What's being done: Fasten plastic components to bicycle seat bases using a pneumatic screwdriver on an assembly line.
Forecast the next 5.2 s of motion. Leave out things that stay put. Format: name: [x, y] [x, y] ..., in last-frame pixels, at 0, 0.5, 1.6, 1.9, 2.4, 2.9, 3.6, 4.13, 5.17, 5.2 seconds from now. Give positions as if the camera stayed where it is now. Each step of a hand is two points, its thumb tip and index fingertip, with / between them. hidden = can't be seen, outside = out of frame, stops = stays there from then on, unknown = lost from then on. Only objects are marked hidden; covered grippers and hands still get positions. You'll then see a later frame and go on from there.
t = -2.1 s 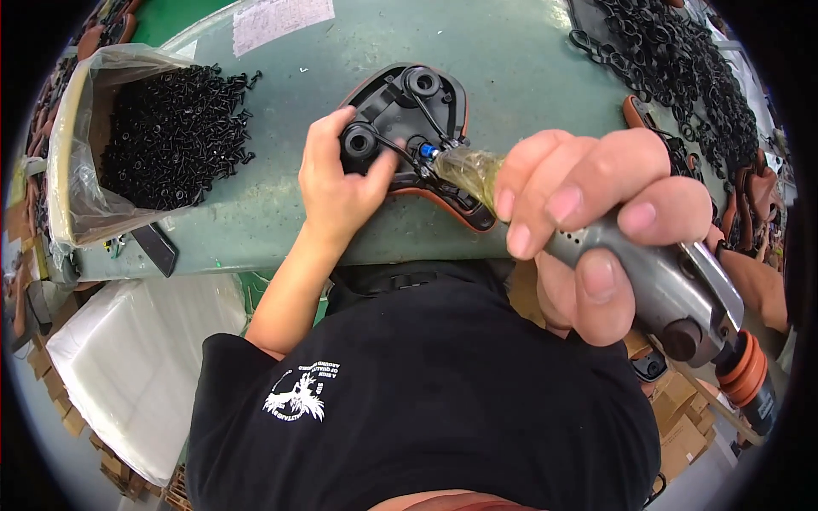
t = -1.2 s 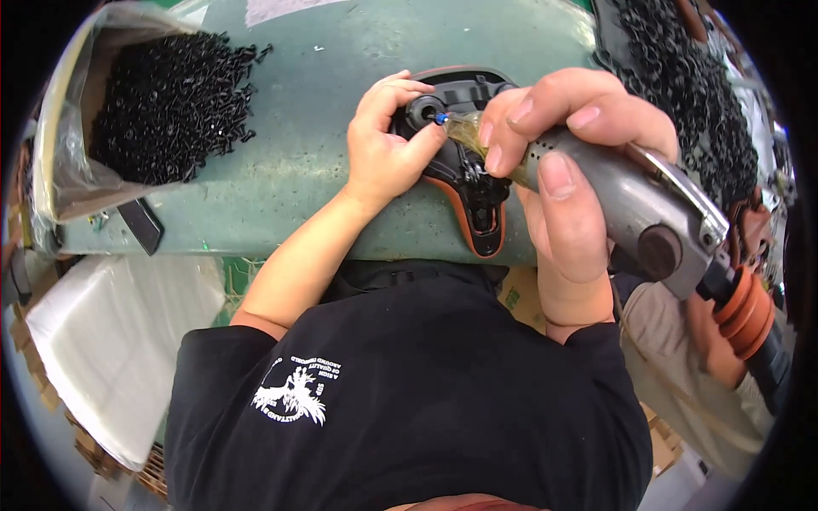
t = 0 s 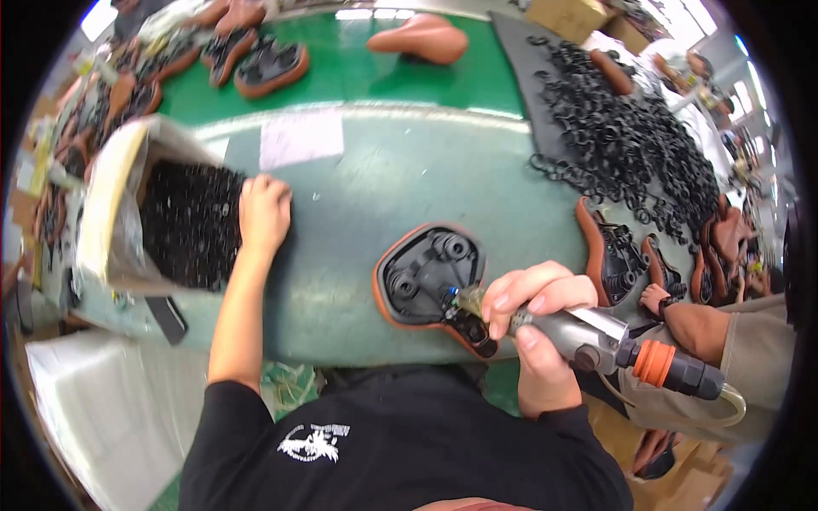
pneumatic screwdriver: [582, 336] [610, 355] [586, 303] [540, 275] [521, 245] [589, 275] [519, 242] [594, 327] [574, 363] [574, 363]
brown bicycle seat with black base: [435, 284] [435, 284] [438, 290] [436, 295] [440, 303] [423, 80] [421, 55] stops
brown bicycle seat with black base: [611, 255] [611, 255] [611, 255] [611, 255] [611, 255] [611, 255] [498, 219] [451, 274] stops
left hand: [285, 195]/[282, 192] [432, 311]/[445, 298] [441, 262]/[465, 227] [444, 269]/[455, 243] [444, 264]/[447, 240] [399, 65]/[378, 51] [271, 224]/[266, 223] [340, 250]/[347, 241] [433, 326]/[446, 310] [433, 326]/[446, 310]
right hand: [517, 332]/[539, 312] [573, 366]/[601, 336] [550, 287]/[572, 250] [486, 256]/[503, 230] [469, 237]/[478, 215] [558, 265]/[568, 255] [497, 257]/[500, 241] [556, 342]/[567, 311] [559, 383]/[587, 352] [557, 382]/[585, 353]

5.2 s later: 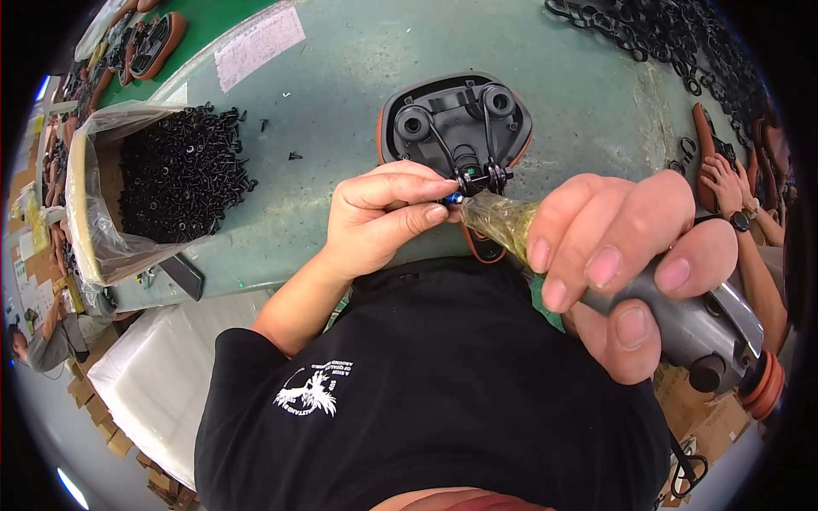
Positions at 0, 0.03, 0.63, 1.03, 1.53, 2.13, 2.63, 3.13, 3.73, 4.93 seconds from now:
pneumatic screwdriver: [645, 300] [645, 301] [628, 277] [620, 258] [610, 183] [457, 129] [513, 191] [652, 262] [701, 291] [594, 125]
brown bicycle seat with black base: [458, 141] [458, 141] [458, 141] [458, 141] [465, 145] [468, 160] [473, 154] [473, 154] [473, 154] [471, 180]
left hand: [437, 213]/[449, 189] [437, 213]/[448, 190] [463, 206]/[474, 182] [461, 176]/[481, 188] [430, 133]/[410, 108] [434, 127]/[415, 102] [383, 153]/[359, 124] [391, 154]/[397, 135] [496, 197]/[512, 148] [479, 142]/[489, 111]
right hand: [616, 327]/[672, 289] [614, 327]/[669, 289] [628, 314]/[679, 257] [642, 317]/[677, 240] [586, 180]/[611, 101] [382, 127]/[376, 106] [503, 204]/[479, 105] [680, 300]/[734, 246] [681, 327]/[741, 299] [517, 105]/[525, 62]

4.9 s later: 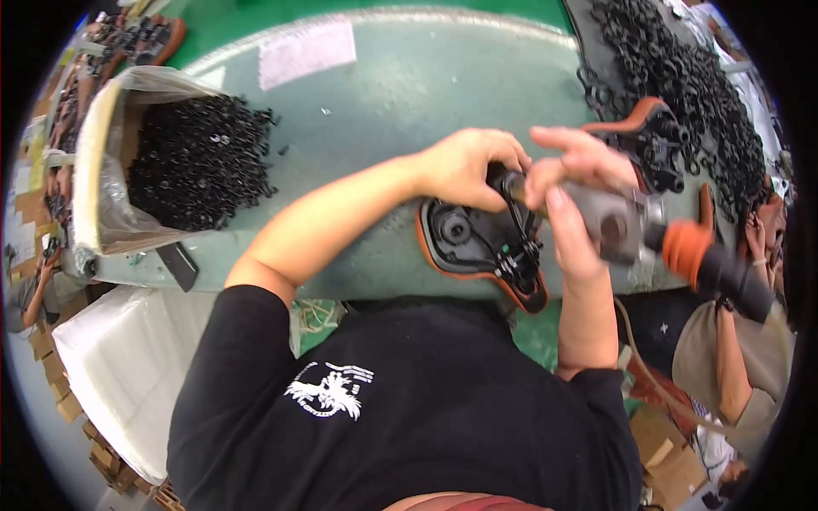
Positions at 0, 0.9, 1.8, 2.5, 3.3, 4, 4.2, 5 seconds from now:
pneumatic screwdriver: [607, 220] [632, 178] [594, 271] [578, 402] [656, 357] [662, 385] [665, 364] [626, 307]
brown bicycle seat with black base: [483, 236] outside stops
brown bicycle seat with black base: [645, 143] [645, 143] [645, 143] [645, 143] [645, 143] [645, 143] [438, 225] [472, 208]
left hand: [495, 202]/[510, 176] [280, 175]/[269, 166] [301, 142]/[302, 135] [435, 326]/[459, 312] [306, 274]/[296, 262] [346, 193]/[375, 124] [405, 243]/[379, 197] [459, 193]/[438, 175]
right hand: [549, 190]/[567, 158] [622, 157]/[628, 150] [554, 252]/[573, 233] [577, 436]/[616, 417] [600, 348]/[643, 338] [622, 370]/[656, 367] [626, 353]/[667, 338] [609, 305]/[653, 274]

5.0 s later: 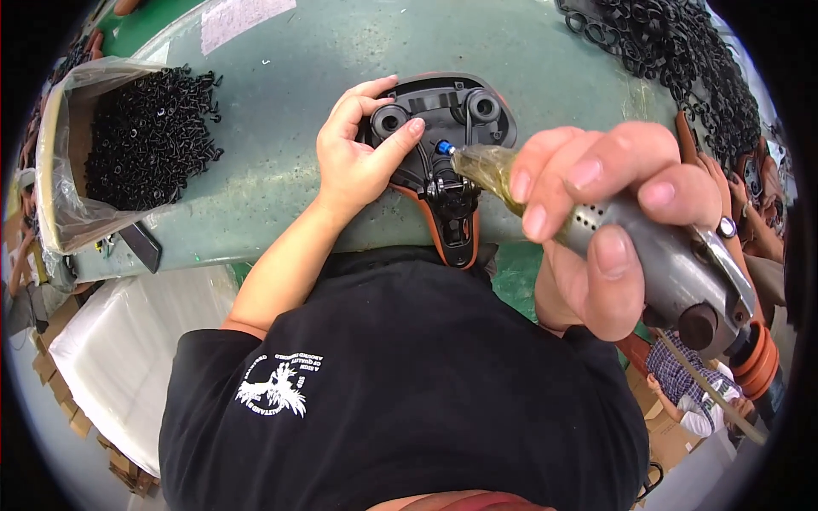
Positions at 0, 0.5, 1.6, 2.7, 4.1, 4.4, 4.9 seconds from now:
pneumatic screwdriver: [633, 243] [467, 157] [670, 269] [681, 331] [701, 280] [664, 262] [636, 266]
brown bicycle seat with black base: [441, 147] [450, 161] [445, 171] [445, 171] [427, 55] hidden hidden
left hand: [418, 126]/[393, 109] [432, 131]/[405, 107] [222, 102]/[214, 108] [466, 181]/[504, 120] [414, 14]/outside unknown
right hand: [606, 241]/[673, 187] [398, 131]/[390, 67] [579, 241]/[626, 205] [632, 332]/[695, 320] [663, 239]/[695, 219] [631, 229]/[662, 205] [579, 239]/[614, 204]

